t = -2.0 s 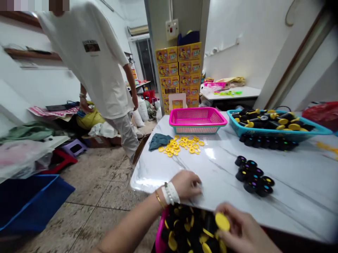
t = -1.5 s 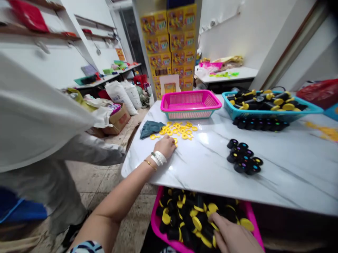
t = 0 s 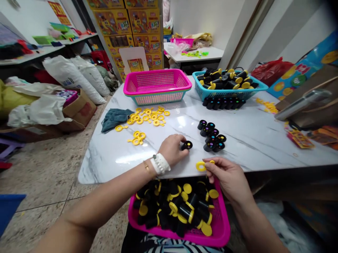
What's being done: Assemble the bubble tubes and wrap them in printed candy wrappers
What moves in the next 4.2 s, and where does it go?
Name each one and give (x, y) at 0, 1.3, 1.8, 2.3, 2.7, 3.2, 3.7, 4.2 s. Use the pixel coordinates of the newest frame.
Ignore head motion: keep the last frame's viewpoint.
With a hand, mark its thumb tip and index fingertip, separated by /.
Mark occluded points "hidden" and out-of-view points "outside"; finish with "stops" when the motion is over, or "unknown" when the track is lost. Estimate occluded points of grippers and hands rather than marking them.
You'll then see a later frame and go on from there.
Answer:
yellow flip cap: (201, 167) (183, 160) (183, 160) (182, 160) (182, 160) (188, 196) hidden hidden
black bubble tube: (187, 145) (180, 162) (179, 163) (179, 163) (179, 162) hidden hidden hidden
yellow flip cap: hidden hidden hidden hidden hidden (140, 139) (140, 139) (177, 165)
yellow flip cap: hidden hidden hidden hidden hidden (134, 137) (157, 148) (149, 140)
left hand: (187, 150)/(187, 144) (182, 166)/(184, 166) (181, 158)/(182, 164) (184, 166)/(183, 160) (183, 164)/(184, 161) (144, 150)/(141, 144) (153, 154)/(153, 150) (173, 149)/(173, 146)
right hand: (204, 163)/(202, 162) (181, 154)/(187, 159) (181, 155)/(187, 158) (186, 151)/(188, 159) (178, 157)/(180, 153) (190, 203)/(183, 190) (187, 186)/(180, 181) (177, 182)/(175, 167)

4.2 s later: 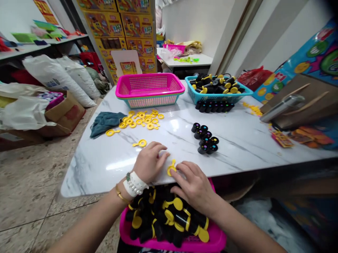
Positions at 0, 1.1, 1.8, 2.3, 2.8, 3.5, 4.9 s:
yellow flip cap: (172, 170) (182, 163) (182, 162) (182, 164) (183, 166) (184, 166) (183, 194)
black bubble tube: (203, 149) (178, 165) (180, 164) (178, 168) (179, 170) (180, 170) hidden
left hand: (168, 154)/(167, 151) (182, 168)/(183, 164) (183, 169)/(181, 166) (183, 169)/(184, 161) (183, 161)/(181, 164) (186, 175)/(185, 175) (125, 228)/(125, 234)
right hand: (172, 188)/(170, 172) (181, 160)/(181, 158) (181, 162)/(183, 160) (180, 162)/(182, 160) (180, 161)/(181, 161) (194, 171)/(194, 169) (184, 201)/(181, 186)

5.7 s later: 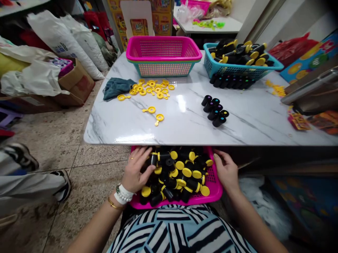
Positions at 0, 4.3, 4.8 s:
pink basket of capped tubes: (177, 176) (95, 97) (95, 97)
yellow flip cap: (160, 117) (157, 120) (196, 140)
left hand: (151, 163)/(149, 147) outside/(21, 114) (193, 135)/(191, 128)
right hand: (215, 154)/(213, 152) (156, 124)/(155, 115) (202, 140)/(202, 131)

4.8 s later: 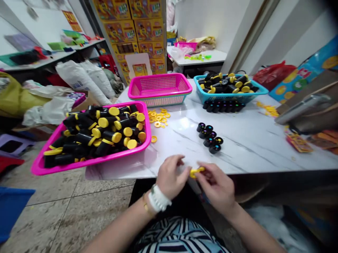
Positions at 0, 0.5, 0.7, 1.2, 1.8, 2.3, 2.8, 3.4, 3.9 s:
yellow flip cap: (194, 172) (224, 159) (213, 165) (196, 164) (195, 164) (194, 164) (195, 164) (196, 168) (196, 167)
black bubble tube: (214, 149) (213, 149) (204, 156) (191, 165) (190, 166) (187, 165) (189, 166) (190, 171) (190, 169)
left hand: (189, 168)/(186, 161) (216, 154)/(211, 146) (204, 160)/(202, 154) (195, 168)/(194, 164) (195, 170)/(195, 168) (198, 169)/(197, 163) (198, 172)/(198, 170) (199, 174)/(197, 171) (199, 175)/(197, 171)
right hand: (199, 174)/(197, 164) (223, 155)/(224, 156) (215, 161)/(214, 161) (194, 157)/(201, 160) (193, 157)/(201, 160) (194, 158)/(201, 161) (190, 164)/(196, 164) (190, 163)/(197, 165) (192, 170)/(197, 164)

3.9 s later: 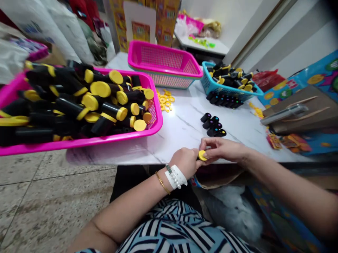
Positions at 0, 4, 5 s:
yellow flip cap: (159, 123) (159, 123) (195, 146)
left hand: (204, 163)/(200, 159) (160, 135)/(163, 127) (201, 154)/(196, 153)
right hand: (203, 158)/(204, 153) (220, 221)/(221, 229) (198, 152)/(197, 153)

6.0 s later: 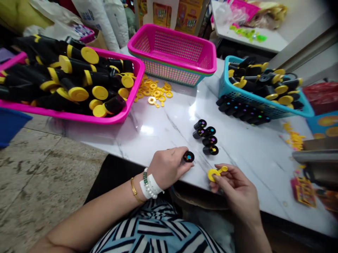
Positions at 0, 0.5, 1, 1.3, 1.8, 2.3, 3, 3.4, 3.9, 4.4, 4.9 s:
yellow flip cap: (214, 175) (186, 170) (182, 165) (182, 164) (179, 171) hidden hidden hidden hidden hidden hidden
black bubble tube: (188, 157) (180, 166) (177, 165) (176, 168) (173, 173) hidden hidden hidden hidden hidden hidden
yellow flip cap: (152, 100) (152, 100) (152, 100) (152, 100) (152, 100) (152, 100) (150, 105) (161, 123) (183, 159) (177, 153) (177, 153)
black bubble tube: (199, 134) (199, 134) (199, 134) (199, 134) (199, 134) (199, 134) (199, 134) (199, 134) (197, 135) (170, 150) (167, 149)
left hand: (194, 162)/(189, 153) (184, 174)/(180, 167) (189, 178)/(183, 172) (185, 165)/(186, 179) (182, 177)/(185, 180) (172, 170)/(172, 152) (155, 154)/(160, 152) (173, 148)/(165, 154) (198, 140)/(197, 132) (173, 156)/(175, 148) (176, 151)/(173, 154)
right hand: (213, 175)/(215, 169) (188, 163)/(191, 167) (186, 161)/(192, 167) (186, 160)/(192, 166) (181, 165)/(186, 167) unknown

